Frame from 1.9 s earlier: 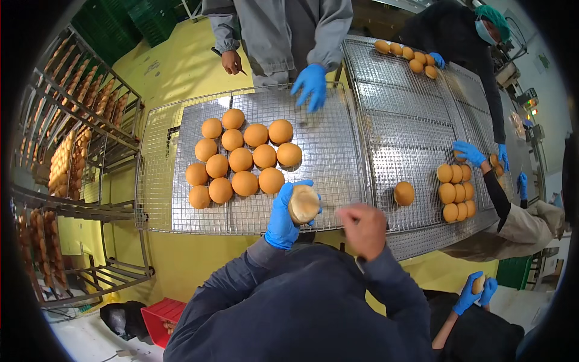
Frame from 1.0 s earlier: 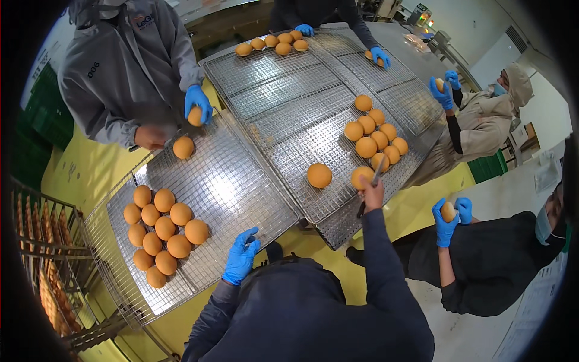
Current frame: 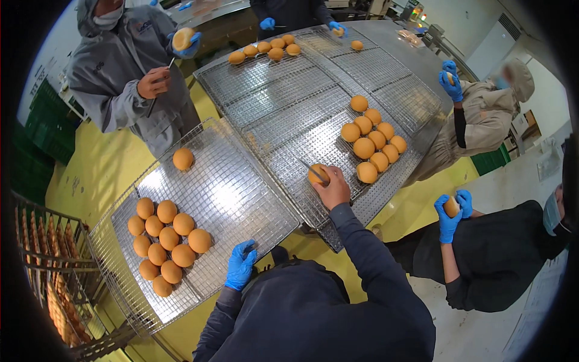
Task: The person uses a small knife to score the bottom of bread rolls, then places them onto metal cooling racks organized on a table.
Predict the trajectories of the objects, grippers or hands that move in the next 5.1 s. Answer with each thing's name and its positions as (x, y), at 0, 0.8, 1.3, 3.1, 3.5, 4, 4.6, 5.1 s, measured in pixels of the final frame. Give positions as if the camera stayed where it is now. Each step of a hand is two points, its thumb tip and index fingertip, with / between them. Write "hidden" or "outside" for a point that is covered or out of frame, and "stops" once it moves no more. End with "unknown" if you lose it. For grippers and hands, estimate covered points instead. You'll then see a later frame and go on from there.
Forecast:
small black-handled knife: (314, 172) (278, 230) (268, 247) (363, 295) (257, 253) (443, 288) hidden (212, 330)
round golden bread roll: (318, 176) (352, 159) stops
round golden bread roll: (200, 241) (200, 241) (200, 241) (211, 241) (217, 234) (222, 228) stops
left hand: (255, 252)/(252, 243) (253, 247)/(251, 240) (219, 245)/(200, 240) (229, 241)/(198, 233) (232, 240)/(204, 233) (227, 242)/(198, 233) (235, 242)/(205, 228) (234, 244)/(210, 226)
right hand: (317, 185)/(323, 169) (273, 252)/(272, 250) (278, 261)/(277, 258) (296, 329)/(291, 328) (268, 270)/(266, 266) (299, 288)/(309, 286) unknown

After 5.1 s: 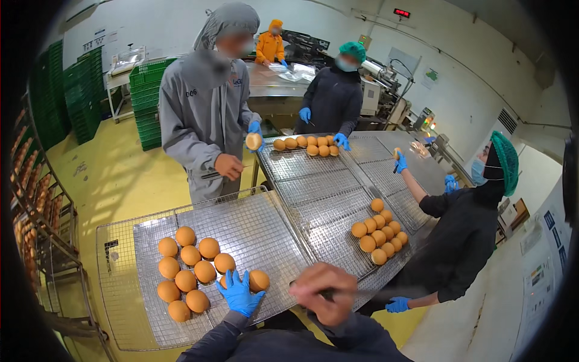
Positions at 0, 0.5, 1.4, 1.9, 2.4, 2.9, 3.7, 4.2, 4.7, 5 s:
small black-handled knife: (357, 293) (280, 327) (410, 293) (273, 281) (290, 283) (269, 285) (299, 251) (291, 275) (378, 273) (386, 258)
round golden bread roll: (258, 281) (258, 282) (258, 278) (256, 277) (255, 276) (241, 276) (237, 279) (288, 276) (366, 260) (364, 257)
round golden bread roll: (227, 282) (227, 282) (227, 282) (227, 282) (227, 282) (227, 282) (227, 282) (227, 282) (236, 283) (240, 287)
left hand: (263, 293)/(245, 273) (262, 293)/(246, 273) (263, 290)/(244, 272) (273, 287)/(266, 267) (243, 267)/(257, 263) (221, 265)/(241, 259) (223, 267)/(248, 266) (269, 288)/(267, 274) (242, 292)/(238, 273) (244, 297)/(240, 276)
right hand: (299, 293)/(300, 289) outside (399, 348)/outside (270, 302)/(264, 298) (287, 299)/(285, 293) (281, 281)/(280, 282) (306, 258)/(306, 262) (288, 281)/(294, 275) (372, 264)/(379, 266) (377, 260)/(382, 260)

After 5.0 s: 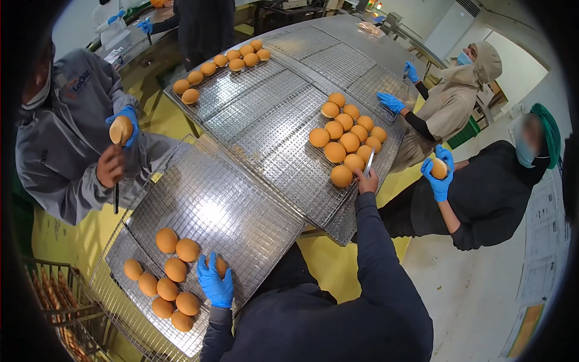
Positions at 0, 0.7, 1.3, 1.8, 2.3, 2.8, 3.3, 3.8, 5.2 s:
small black-handled knife: (369, 165) (397, 143) (378, 158) (262, 224) (246, 245) (240, 247) (342, 179) (350, 181) (256, 203)
round golden bread roll: (218, 267) (215, 273) (214, 270) (213, 268) (215, 281) (224, 280) (330, 191) (331, 190) (334, 194)
round golden bread roll: (187, 303) (187, 303) (187, 303) (187, 303) (187, 303) (187, 303) (186, 299) (193, 302) (212, 294)
left hand: (228, 272)/(213, 253) (227, 280)/(211, 260) (225, 273)/(207, 255) (189, 262)/(208, 246) (192, 273)/(210, 258) (209, 272)/(218, 258) (198, 293)/(176, 283) (203, 300)/(178, 295) (191, 278)/(221, 268)
right hand: (359, 169)/(365, 167) (385, 145)/(387, 143) (370, 163)/(374, 161) (270, 235)/(269, 237) (246, 253)/(250, 251) (247, 263)/(248, 244) (324, 193)/(334, 183) (337, 191)/(343, 185) (258, 205)/(263, 203)

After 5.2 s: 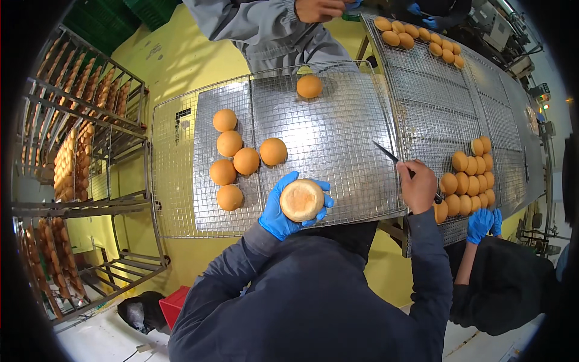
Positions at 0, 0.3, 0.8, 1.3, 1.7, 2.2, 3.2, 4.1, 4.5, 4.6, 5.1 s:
small black-handled knife: (398, 163) (383, 165) (396, 200) (423, 209) (441, 188) (446, 199) (473, 197) (476, 188) (483, 180) (483, 182) (494, 197)
round golden bread roll: (302, 200) (308, 201) (391, 199) (423, 209) (431, 187) stops
left hand: (291, 170)/(328, 185) (295, 170)/(331, 185) (319, 199)/(324, 185) (258, 185)/(256, 171) (255, 189)/(252, 174) (233, 191)/(224, 177) (251, 196)/(236, 182) (235, 195)/(224, 183) (232, 199)/(222, 185) (231, 200)/(223, 183) (245, 193)/(234, 182)
right hand: (400, 165)/(402, 168) (382, 177)/(384, 178) (383, 200)/(398, 196) (416, 211)/(431, 211) (432, 197)/(440, 194) (436, 207)/(443, 206) (471, 187)/(478, 186) (467, 193)/(475, 190) (478, 186)/(482, 185) (479, 187)/(482, 187) (488, 200)/(490, 204)

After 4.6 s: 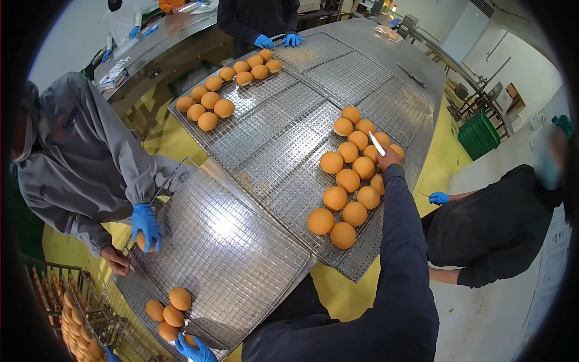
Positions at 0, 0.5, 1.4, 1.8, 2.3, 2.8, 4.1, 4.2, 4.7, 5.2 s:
small black-handled knife: (376, 144) (400, 142) (373, 122) (361, 114) (352, 109) (358, 109) (258, 325) (262, 331) (236, 344) (319, 263)
round golden bread roll: (190, 342) (189, 340) hidden hidden hidden hidden (196, 342) (196, 342) (195, 338) (199, 324)
left hand: (195, 342)/(179, 335) (193, 336)/(180, 334) (195, 336)/(184, 332) (197, 340)/(181, 337) (197, 340)/(182, 337) (199, 341)/(182, 337) (211, 335)/(187, 343) (212, 335)/(188, 343) (206, 335)/(185, 332) (206, 320)/(189, 311)
right hand: (377, 152)/(380, 147) (396, 151)/(401, 150) (364, 124)/(371, 118) (363, 122)/(367, 117) (352, 115)/(359, 107) (357, 118)/(361, 111) (260, 339)/(254, 339) (271, 340)/(261, 340) (251, 349)/(246, 345) (312, 266)/(315, 256)

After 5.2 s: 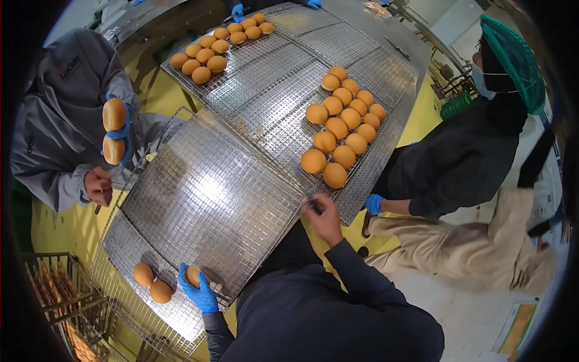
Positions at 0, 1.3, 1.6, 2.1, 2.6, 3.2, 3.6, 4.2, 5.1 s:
small black-handled knife: (312, 205) (296, 150) (308, 137) (268, 205) (241, 225) (228, 240) (232, 235) (288, 128) hidden
round golden bread roll: (194, 277) (207, 268) (207, 267) (212, 254) (217, 253) (211, 259) (215, 262) (286, 145) (305, 129)
left hand: (200, 273)/(182, 265) (212, 265)/(198, 257) (197, 263)/(190, 253) (195, 253)/(201, 240) (199, 250)/(207, 236) (189, 259)/(203, 241) (192, 258)/(208, 242) (230, 252)/(227, 238) (193, 277)/(193, 271)
right hand: (306, 207)/(308, 198) (309, 156)/(309, 147) (307, 154)/(311, 150) (269, 227)/(272, 224) (256, 235)/(254, 230) (241, 247)/(242, 245) (244, 241)/(251, 237) (278, 157)/(292, 137) (278, 170)/(281, 163)

